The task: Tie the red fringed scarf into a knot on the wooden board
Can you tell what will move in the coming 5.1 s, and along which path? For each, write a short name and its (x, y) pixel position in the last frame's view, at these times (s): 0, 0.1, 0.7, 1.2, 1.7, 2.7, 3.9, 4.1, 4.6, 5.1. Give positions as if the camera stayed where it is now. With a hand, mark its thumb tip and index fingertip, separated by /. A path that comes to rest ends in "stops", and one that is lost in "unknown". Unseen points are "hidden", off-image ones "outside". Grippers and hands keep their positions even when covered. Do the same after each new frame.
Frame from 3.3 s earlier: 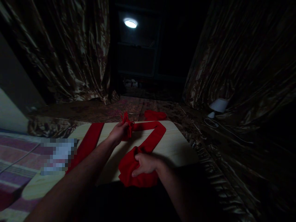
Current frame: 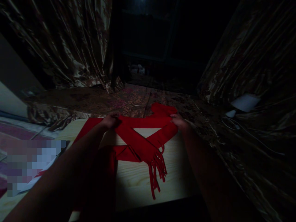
red fringed scarf: (144, 144) (145, 144) (145, 143) (146, 143) (146, 144) (142, 147) (142, 154) (143, 155) (144, 155) (145, 147)
left hand: (123, 121)/(121, 116) (124, 122)/(121, 116) (129, 128)/(129, 125) (127, 127)/(125, 122) unknown

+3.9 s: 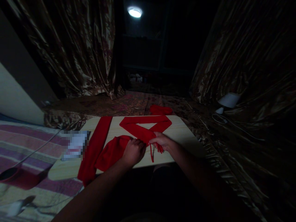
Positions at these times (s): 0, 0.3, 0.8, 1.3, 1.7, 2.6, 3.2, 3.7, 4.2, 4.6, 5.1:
right hand: (150, 144)/(150, 140) (151, 146)/(152, 143) (155, 148)/(156, 146) (160, 127)/(160, 125) (158, 130)/(161, 129) (153, 127)/(159, 121) (159, 124)/(162, 120) (158, 125)/(162, 121) (159, 126)/(162, 121) (160, 125)/(161, 122) (154, 132)/(152, 127)

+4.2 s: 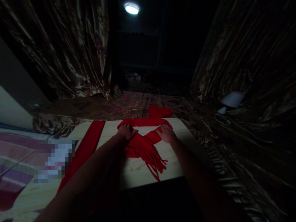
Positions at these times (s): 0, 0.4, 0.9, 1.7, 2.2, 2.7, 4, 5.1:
red fringed scarf: (144, 141) (147, 140) (146, 141) (138, 140) (138, 143) (145, 140) (153, 138) (148, 141)
left hand: (138, 129)/(131, 127) (145, 139)/(140, 130) (142, 142)/(139, 131) (106, 159)/(106, 158) (90, 167)/(99, 146) (140, 130)/(145, 133) (143, 135)/(142, 134) (139, 147)/(138, 141)
right hand: (158, 130)/(161, 124) (159, 130)/(160, 125) (152, 138)/(150, 132) (140, 151)/(138, 147) (140, 153)/(138, 147) (148, 138)/(146, 138) (180, 134)/(181, 132) (164, 141)/(166, 140)

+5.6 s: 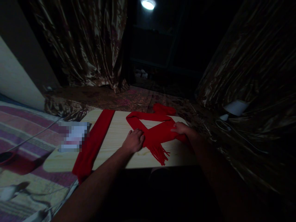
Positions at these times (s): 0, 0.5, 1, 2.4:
red fringed scarf: (154, 133) (154, 134) (155, 134) (161, 132)
right hand: (171, 131)/(174, 131) (160, 149)/(158, 149) (163, 149)/(161, 149) (152, 151)/(152, 148)

